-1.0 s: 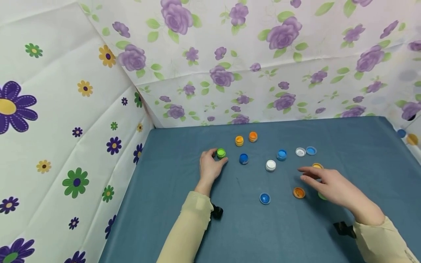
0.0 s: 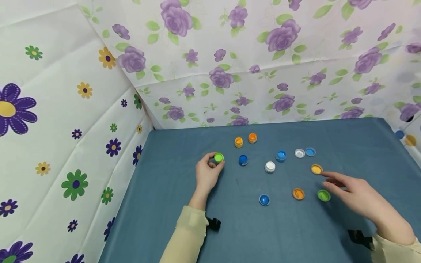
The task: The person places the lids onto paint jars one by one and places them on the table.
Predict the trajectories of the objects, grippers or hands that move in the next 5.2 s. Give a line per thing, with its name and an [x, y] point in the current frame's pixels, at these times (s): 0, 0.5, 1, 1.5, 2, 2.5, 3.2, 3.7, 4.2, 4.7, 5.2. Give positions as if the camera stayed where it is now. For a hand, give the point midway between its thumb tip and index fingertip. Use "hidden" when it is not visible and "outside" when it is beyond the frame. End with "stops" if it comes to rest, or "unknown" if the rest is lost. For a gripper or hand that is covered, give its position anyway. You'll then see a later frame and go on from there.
green paint jar: [218, 159] [223, 174] [227, 178] [229, 179] [234, 179] [243, 179] [253, 178] [254, 180] [251, 182] stops
green jar lid: [324, 195] [324, 195] [324, 196] [321, 193] [293, 168] [262, 176] [260, 172] [258, 173] [256, 177] [256, 180] [256, 181]
left hand: [218, 156] [223, 171] [226, 177] [228, 177] [232, 178] [241, 176] [250, 175] [250, 176] [247, 178] [248, 181] [249, 181]
right hand: [315, 177] [317, 189] [313, 191] [309, 188] [283, 168] [256, 174] [257, 172] [254, 174] [252, 177] [253, 179] [252, 182]

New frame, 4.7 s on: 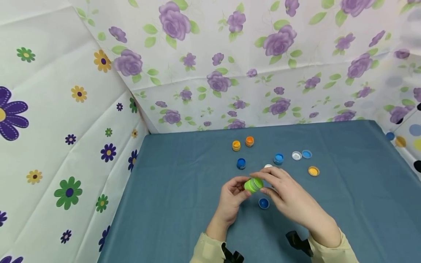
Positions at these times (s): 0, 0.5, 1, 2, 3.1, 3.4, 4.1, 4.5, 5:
right hand: [253, 183] [251, 185] [258, 183] [258, 187] [250, 183] [249, 186] [246, 183] [247, 187] [246, 188]

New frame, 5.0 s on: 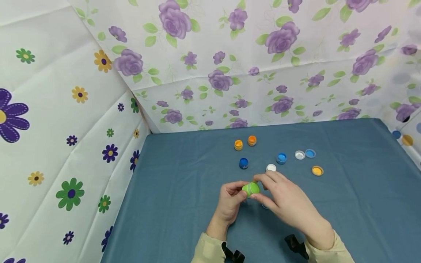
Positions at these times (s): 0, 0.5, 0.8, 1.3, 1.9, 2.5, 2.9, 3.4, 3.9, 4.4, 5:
green paint jar: [248, 190] [249, 191] [230, 179] [210, 171] [199, 173] stops
green jar lid: [254, 188] [253, 189] [232, 176] [210, 169] [198, 171] stops
left hand: [245, 188] [248, 189] [230, 176] [210, 168] [198, 170] [198, 171] [198, 164] [232, 163] [240, 162] stops
right hand: [248, 189] [253, 192] [263, 186] [273, 185] [275, 185] [277, 186] [287, 185] [300, 189] [302, 189] [305, 191] [306, 193]

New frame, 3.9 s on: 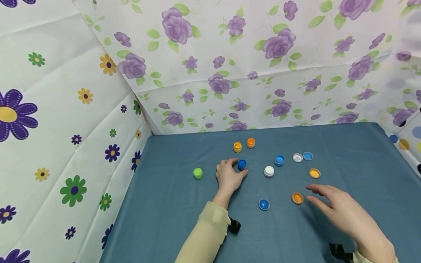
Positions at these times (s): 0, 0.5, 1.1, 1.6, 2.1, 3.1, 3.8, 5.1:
dark blue paint jar: [242, 165] [242, 164] [239, 165] [237, 173] [226, 176] stops
left hand: [239, 163] [240, 163] [238, 165] [237, 173] [225, 175] stops
right hand: [299, 191] [302, 193] [303, 194] [301, 194] [298, 194] [299, 194] [261, 202] [255, 206]

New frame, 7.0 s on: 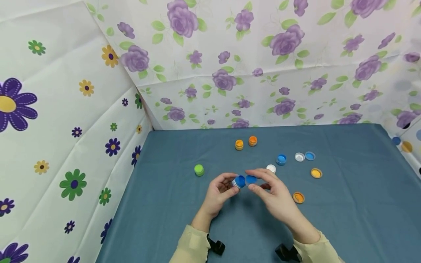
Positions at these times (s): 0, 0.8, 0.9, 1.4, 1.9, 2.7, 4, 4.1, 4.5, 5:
dark blue jar lid: [251, 180] [245, 184] [245, 184] [244, 185] stops
right hand: [244, 177] [239, 181] [239, 182] [239, 183] [240, 187] [239, 185] [243, 182] [241, 184] [241, 187] [245, 191]

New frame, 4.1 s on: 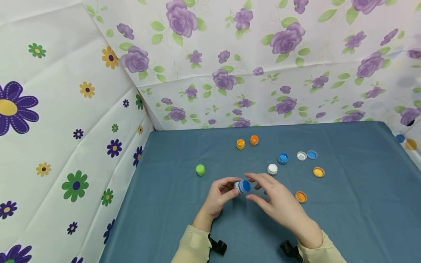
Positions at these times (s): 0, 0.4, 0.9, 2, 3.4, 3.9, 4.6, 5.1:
dark blue paint jar: [239, 186] [240, 188] [241, 189] [240, 187] [239, 190] [241, 190] [221, 176] [212, 169]
dark blue jar lid: [245, 186] [246, 188] [246, 187] [245, 187] [245, 189] [244, 189] [221, 175] [211, 167]
left hand: [238, 184] [238, 185] [239, 186] [237, 185] [238, 190] [240, 188] [223, 175] [212, 166]
right hand: [243, 184] [242, 187] [246, 191] [241, 186] [238, 188] [238, 187] [260, 184] [272, 187]

